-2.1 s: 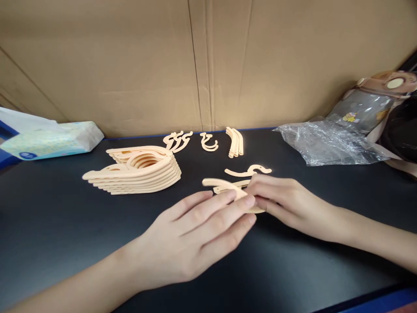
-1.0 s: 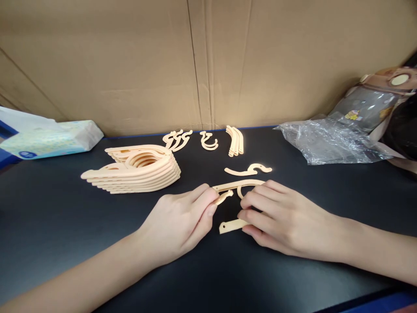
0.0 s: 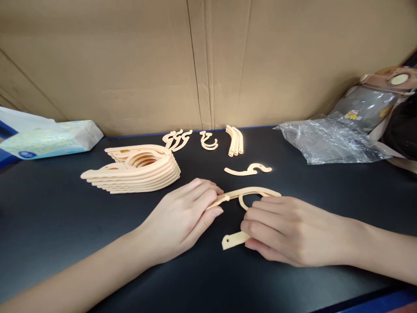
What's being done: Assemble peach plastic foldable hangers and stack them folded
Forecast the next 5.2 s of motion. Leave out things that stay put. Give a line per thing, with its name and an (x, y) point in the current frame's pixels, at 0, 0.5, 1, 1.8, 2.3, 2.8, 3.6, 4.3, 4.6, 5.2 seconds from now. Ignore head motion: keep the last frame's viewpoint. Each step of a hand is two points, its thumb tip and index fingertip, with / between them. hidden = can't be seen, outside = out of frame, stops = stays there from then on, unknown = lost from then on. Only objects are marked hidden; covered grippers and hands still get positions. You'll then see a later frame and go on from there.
peach foldable hanger body: (248, 207) (250, 194) (250, 186) (249, 182) (250, 176) (251, 177) (249, 183) stops
peach hanger arm extension: (217, 202) (216, 203) (216, 202) (215, 203) (209, 194) (213, 208) (214, 216) (216, 212) hidden hidden
left hand: (217, 207)/(221, 209) (215, 208)/(220, 213) (214, 206)/(222, 210) (217, 208)/(213, 215) (209, 196)/(208, 202) (213, 211)/(216, 214) (233, 225)/(212, 222) (231, 220)/(208, 222) (229, 218)/(204, 220) (227, 214)/(200, 217)
right hand: (248, 238)/(253, 239) (244, 221)/(248, 221) (246, 214)/(249, 210) (243, 211)/(248, 207) (244, 200)/(241, 197) (245, 202)/(239, 196) (240, 211)/(236, 206) (242, 211)/(238, 206) (241, 214)/(238, 207) (244, 215)/(238, 209)

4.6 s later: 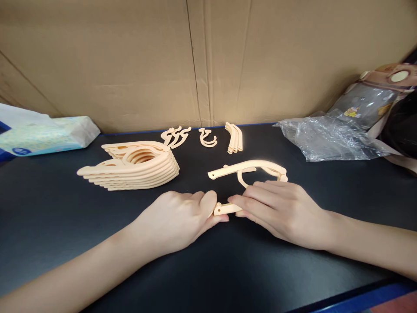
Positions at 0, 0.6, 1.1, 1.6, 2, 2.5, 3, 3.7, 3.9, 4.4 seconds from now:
peach foldable hanger body: (249, 181) (250, 181) (249, 182) (249, 181) (248, 182) (247, 182) (246, 183) (246, 189) (246, 188) (249, 178)
peach hanger arm extension: hidden hidden hidden hidden hidden hidden hidden (146, 211) (149, 209) (163, 196)
left hand: (227, 214)/(203, 216) (225, 210)/(199, 214) (222, 209)/(200, 213) (222, 207)/(198, 214) (221, 211)/(200, 215) (224, 214)/(201, 214) (227, 217)/(204, 219) (222, 216)/(204, 220) (223, 219)/(207, 221) (211, 199)/(211, 207)
right hand: (240, 210)/(236, 203) (242, 211)/(236, 205) (242, 211)/(238, 208) (240, 211)/(235, 207) (239, 212)/(233, 206) (239, 209)/(232, 204) (240, 214)/(234, 209) (251, 185)/(248, 184) (250, 181)/(245, 177) (261, 170)/(247, 170)

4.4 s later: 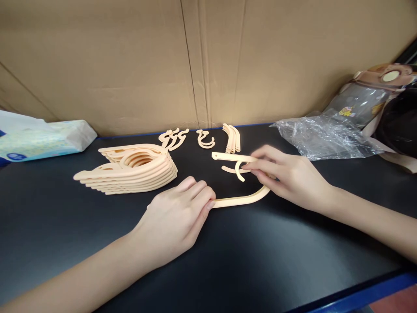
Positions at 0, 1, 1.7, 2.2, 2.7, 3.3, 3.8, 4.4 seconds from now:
peach foldable hanger body: (248, 178) (249, 180) (251, 184) (255, 182) (254, 179) (244, 190) (236, 201) (218, 217)
peach hanger arm extension: (161, 199) (183, 179) (219, 180) (224, 182) (225, 204) (222, 191) (223, 185) (220, 199)
left hand: (210, 201)/(210, 208) (207, 212)/(220, 212) (221, 220)/(219, 222) (219, 222)/(226, 212) (214, 218)/(229, 207) (208, 199)/(207, 204) (210, 200)/(213, 198) (210, 202)/(216, 194)
right hand: (259, 171)/(245, 171) (260, 169)/(248, 170) (257, 176)/(249, 178) (253, 171)/(249, 169) (255, 169)/(247, 169) (253, 187)/(240, 184) (245, 205)/(235, 191) (238, 237)/(222, 221)

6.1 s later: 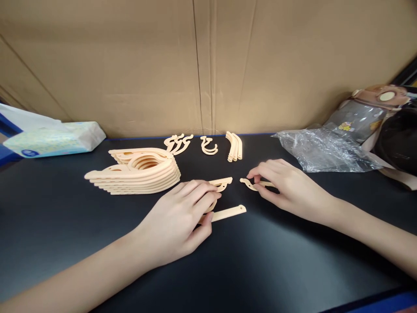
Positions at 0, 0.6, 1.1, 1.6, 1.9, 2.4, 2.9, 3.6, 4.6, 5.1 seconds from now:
peach hanger arm extension: (257, 185) (254, 185) (255, 186) (252, 193) (253, 196) (253, 201) (251, 204) (247, 208) (255, 211) (256, 213)
left hand: (209, 211)/(223, 199) (220, 214)/(211, 221) (218, 209)/(208, 219) (217, 209)/(209, 219) (218, 210)/(214, 218) (219, 215)/(220, 219) (219, 217)/(219, 220) (219, 216)/(219, 220) (220, 217)/(220, 222) (220, 218)/(219, 224)
right hand: (256, 184)/(251, 182) (252, 186)/(254, 189) (255, 188)/(256, 191) (246, 198)/(249, 208) (242, 204)/(250, 213) (246, 207)/(252, 214) (247, 207)/(251, 208) (246, 206)/(253, 203) (247, 208)/(253, 209) (247, 209)/(254, 213)

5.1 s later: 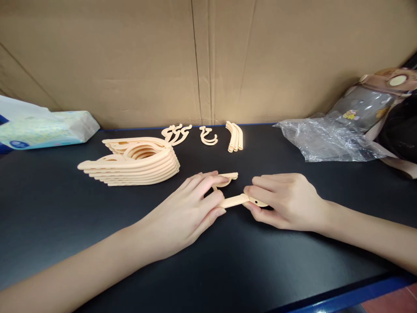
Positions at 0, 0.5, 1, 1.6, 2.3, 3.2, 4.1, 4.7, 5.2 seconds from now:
peach foldable hanger body: (215, 196) (208, 198) (206, 197) (206, 201) (213, 198) (223, 203) (229, 206) (241, 209) (231, 215)
peach hanger arm extension: (223, 183) (212, 168) (210, 168) (211, 167) (220, 174) (225, 178) (229, 182) (232, 187) (215, 199)
peach hanger arm extension: (258, 202) (263, 216) (233, 192) (226, 207) (223, 207) hidden (242, 188) (220, 197) (210, 219)
left hand: (220, 207)/(219, 213) (210, 190)/(217, 184) (206, 189)/(210, 177) (206, 189)/(212, 178) (209, 193)/(219, 182) (203, 193)/(227, 187) (210, 197)/(228, 189) (222, 218)/(231, 181) (226, 247)/(231, 183)
right hand: (248, 198)/(255, 202) (257, 216)/(257, 220) (251, 207)/(242, 213) (244, 242)/(242, 233) (263, 212)/(236, 225) (260, 199)/(238, 208) (256, 197)/(243, 197) (250, 186)/(242, 188) (245, 211)/(236, 213)

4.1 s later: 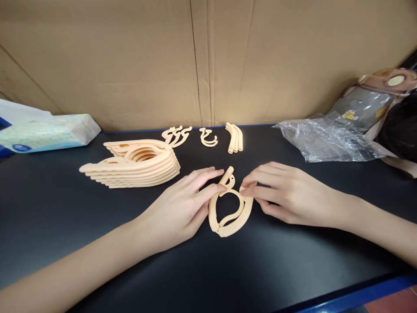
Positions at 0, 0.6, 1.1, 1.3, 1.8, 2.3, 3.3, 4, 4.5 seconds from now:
peach foldable hanger body: (229, 207) (241, 210) (232, 216) (233, 215) (228, 197) (229, 197) (229, 197) (226, 196) (225, 193)
peach hanger arm extension: (229, 183) (233, 188) (216, 200) (215, 199) (212, 186) (213, 186) (214, 185) hidden hidden
peach hanger arm extension: (242, 190) (220, 198) (211, 220) (211, 219) (207, 206) (208, 206) (208, 205) (207, 204) (207, 201)
left hand: (210, 198)/(229, 190) (223, 219)/(231, 182) (228, 248)/(232, 184) (228, 247)/(231, 183) (228, 225)/(221, 171) (225, 225)/(220, 171) (227, 229)/(222, 171) (219, 211)/(223, 173) (222, 212)/(224, 169)
right hand: (257, 198)/(244, 198) (251, 187)/(243, 189) (245, 212)/(237, 214) (245, 216)/(240, 204) (247, 198)/(260, 204) (248, 197)/(259, 202) (248, 197)/(265, 202) (249, 201)/(258, 206) (259, 158)/(253, 193)

